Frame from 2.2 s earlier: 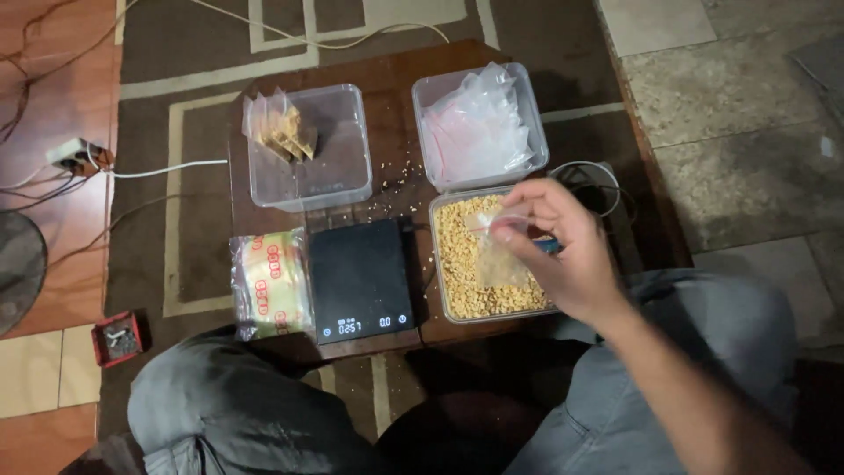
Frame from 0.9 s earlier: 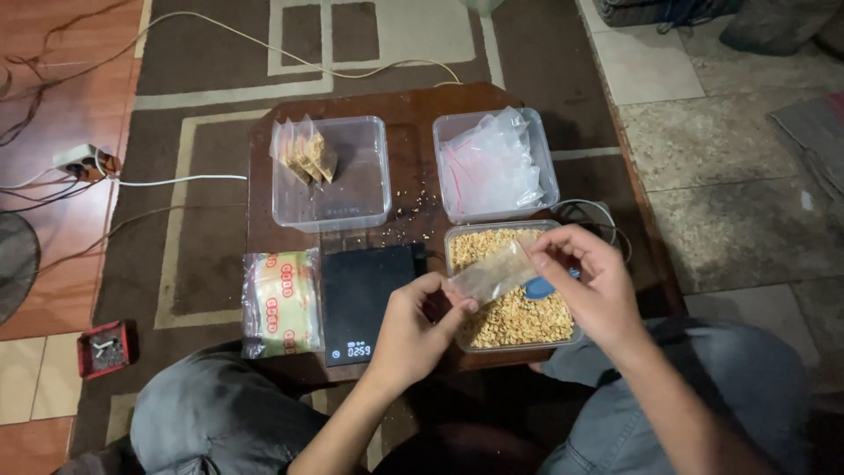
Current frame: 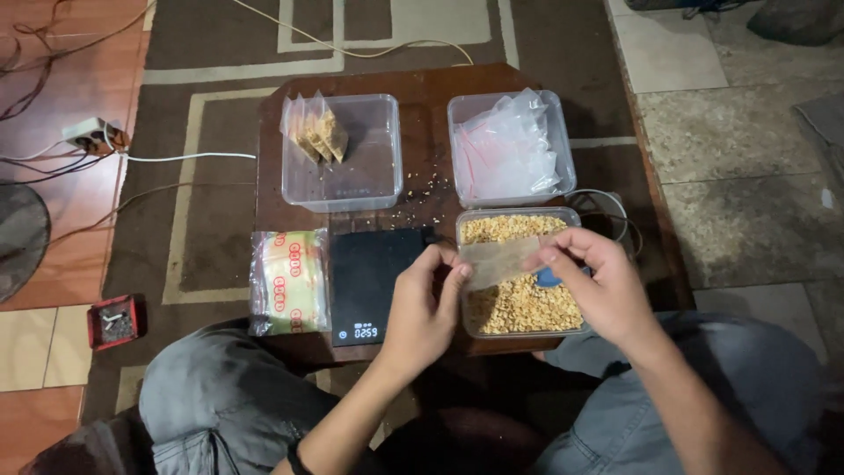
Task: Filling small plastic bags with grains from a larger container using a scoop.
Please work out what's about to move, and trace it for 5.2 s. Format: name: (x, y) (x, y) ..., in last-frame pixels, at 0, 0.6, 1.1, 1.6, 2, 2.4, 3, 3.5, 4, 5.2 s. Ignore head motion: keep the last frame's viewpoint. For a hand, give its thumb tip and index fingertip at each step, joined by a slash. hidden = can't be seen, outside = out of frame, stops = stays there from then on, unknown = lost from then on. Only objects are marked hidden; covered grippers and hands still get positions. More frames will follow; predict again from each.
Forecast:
small clear zip bag: (500, 261) (506, 256) (494, 284) (473, 282) (459, 260) (460, 265) (463, 271) (474, 277) (483, 282) (490, 272)
blue plastic scoop: (547, 276) (547, 276) (547, 276) (547, 276) (557, 263) (553, 251) (553, 250) (529, 264) (551, 253) (575, 231)
left hand: (467, 265)/(465, 274) (478, 290)/(465, 241) (514, 309)/(512, 273) (506, 312)/(495, 267) (493, 277)/(477, 242) (490, 282)/(472, 247) (491, 288)/(471, 248) (493, 298)/(478, 256) (499, 304)/(486, 259) (508, 289)/(494, 247)
right hand: (542, 255)/(533, 260) (549, 246)/(546, 249) (517, 301)/(525, 299) (586, 245)/(591, 219) (578, 256)/(582, 247) (567, 243)/(562, 238) (572, 242)/(563, 243) (540, 248)/(535, 253) (577, 229)/(567, 237) (599, 222)/(590, 221)

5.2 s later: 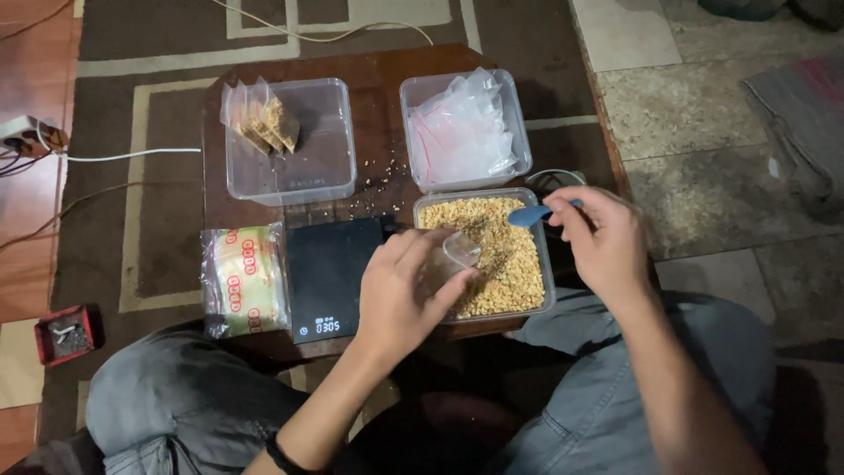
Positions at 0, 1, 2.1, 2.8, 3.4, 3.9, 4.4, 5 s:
small clear zip bag: (451, 260) (452, 259) (473, 267) (457, 261) (465, 267) (472, 269) (470, 266) (430, 241)
blue plastic scoop: (537, 214) (506, 254) (495, 256) (534, 251) (519, 248) (538, 228) (530, 234) (474, 243)
left hand: (471, 277)/(454, 234) (469, 279)/(452, 238) (489, 290)/(476, 242) (479, 276)/(461, 233) (488, 286)/(469, 243) (489, 292)/(474, 246) (489, 289)/(472, 242) (456, 251)/(429, 216)
right hand: (559, 204)/(550, 203) (511, 240)/(504, 251) (509, 242)/(499, 245) (545, 230)/(540, 241) (528, 226)/(520, 237) (565, 200)/(548, 212) (556, 217)/(544, 220) (510, 253)/(490, 239)

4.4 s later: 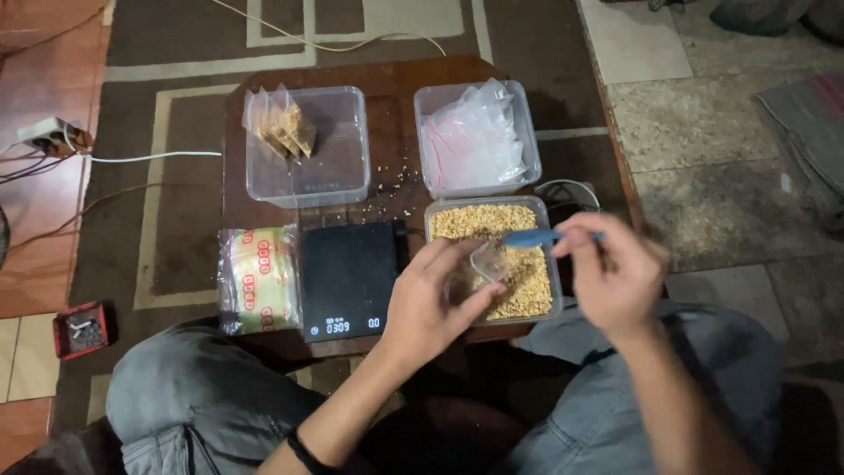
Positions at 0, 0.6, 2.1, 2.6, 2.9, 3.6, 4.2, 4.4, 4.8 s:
small clear zip bag: (481, 268) (443, 242) (448, 248) (454, 252) (466, 262) (463, 261) (466, 267) (469, 269) (481, 272)
blue plastic scoop: (541, 237) (485, 245) (490, 252) (531, 234) (535, 225) (524, 234) (504, 255) (511, 252) (540, 239)
left hand: (500, 291)/(483, 244) (468, 252)/(441, 217) (474, 258)/(447, 221) (477, 264)/(452, 226) (488, 274)/(463, 234) (488, 270)/(463, 234) (491, 277)/(468, 238) (491, 281)/(468, 241) (498, 290)/(484, 248)
right hand: (567, 221)/(555, 224) (520, 256)/(500, 242) (508, 248)/(490, 245) (565, 227)/(545, 221) (561, 217)/(547, 215) (547, 232)/(540, 225) (511, 252)/(505, 250) (525, 246)/(519, 247) (558, 233)/(549, 234)

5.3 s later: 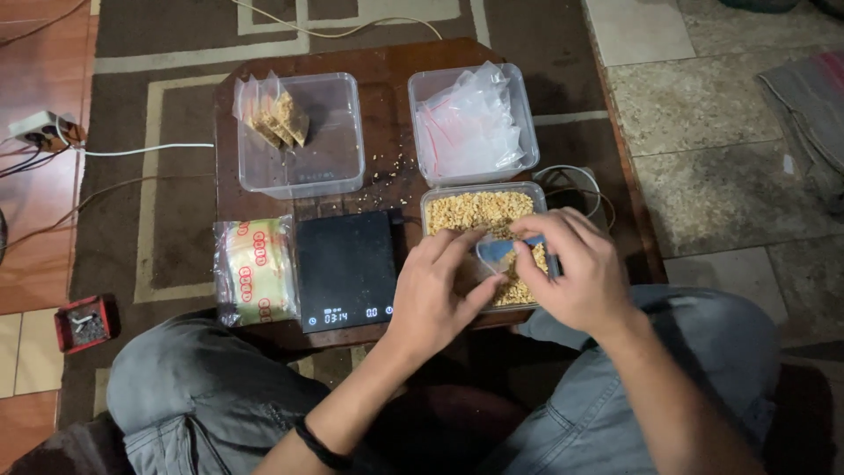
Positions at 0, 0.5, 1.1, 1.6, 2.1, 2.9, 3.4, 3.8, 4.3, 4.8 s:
small clear zip bag: (484, 264) (466, 248) (472, 259) (484, 262) (481, 256) (463, 244) (461, 246) (478, 261) (482, 262) (470, 249)
blue plastic scoop: (505, 247) (544, 231) (529, 245) (555, 228) (516, 233) (546, 276) (513, 266) (546, 240) (543, 230) (546, 215)
left hand: (501, 282)/(486, 233) (488, 262)/(468, 218) (495, 274)/(477, 228) (506, 282)/(487, 231) (501, 275)/(482, 224) (484, 260)/(460, 217) (484, 261)/(459, 218) (496, 278)/(479, 234) (500, 283)/(486, 230) (489, 270)/(470, 219)
right hand: (525, 237)/(513, 227) (565, 223)/(557, 219) (545, 237)/(534, 235) (578, 219)/(567, 217) (549, 224)/(537, 221) (561, 258)/(563, 270) (524, 260)/(516, 261) (558, 231)/(545, 227) (568, 221)/(550, 220) (581, 211)/(565, 205)

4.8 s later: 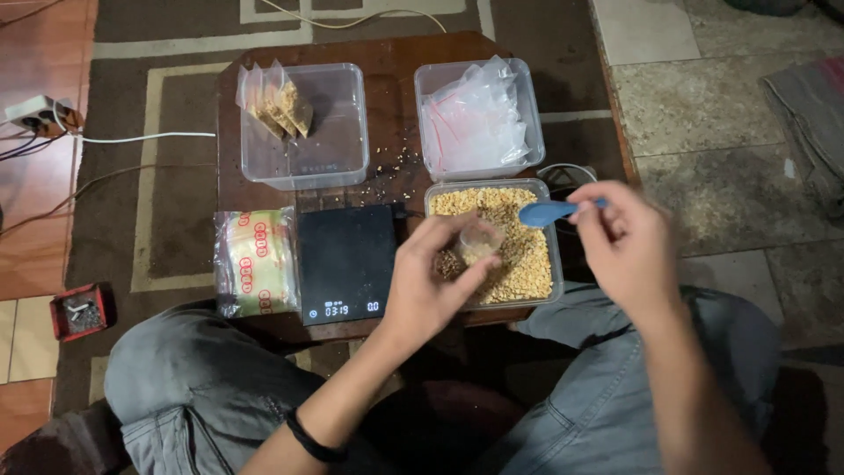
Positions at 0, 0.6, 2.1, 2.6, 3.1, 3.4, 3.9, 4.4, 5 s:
small clear zip bag: (477, 244) (461, 232) (492, 258) (483, 248) (452, 228) (454, 229) (456, 230) (457, 233) (465, 240)
blue plastic scoop: (554, 211) (511, 237) (550, 226) (545, 216) (515, 245) (494, 279) (487, 256) (529, 229) (522, 254)
left hand: (496, 265)/(478, 213) (483, 247)/(456, 202) (505, 281)/(491, 230) (496, 270)/(479, 222) (475, 241)/(449, 204) (476, 241)/(451, 202) (476, 243)/(450, 202) (478, 245)/(454, 204) (484, 252)/(460, 211)
right hand: (590, 207)/(573, 201) (542, 239)/(526, 231) (578, 217)/(563, 214) (582, 213)/(570, 206) (535, 247)/(523, 230) (515, 270)/(500, 259) (511, 248)/(498, 234) (558, 225)/(547, 215) (536, 245)/(528, 245)

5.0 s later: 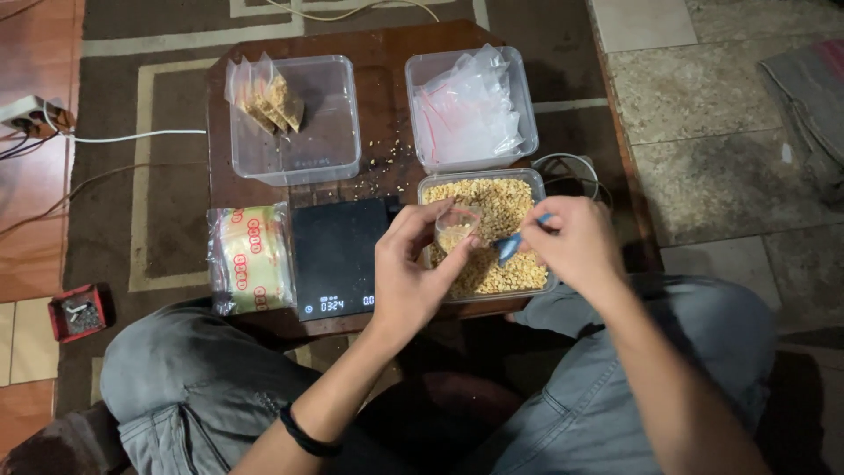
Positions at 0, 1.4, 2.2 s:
small clear zip bag: (456, 230) (454, 229) (478, 244)
blue plastic scoop: (516, 243) (506, 229) (542, 217)
left hand: (476, 242)/(451, 200) (472, 245)/(449, 204) (493, 267)/(474, 218)
right hand: (530, 234)/(522, 234) (518, 225)/(507, 221) (568, 209)/(554, 205)

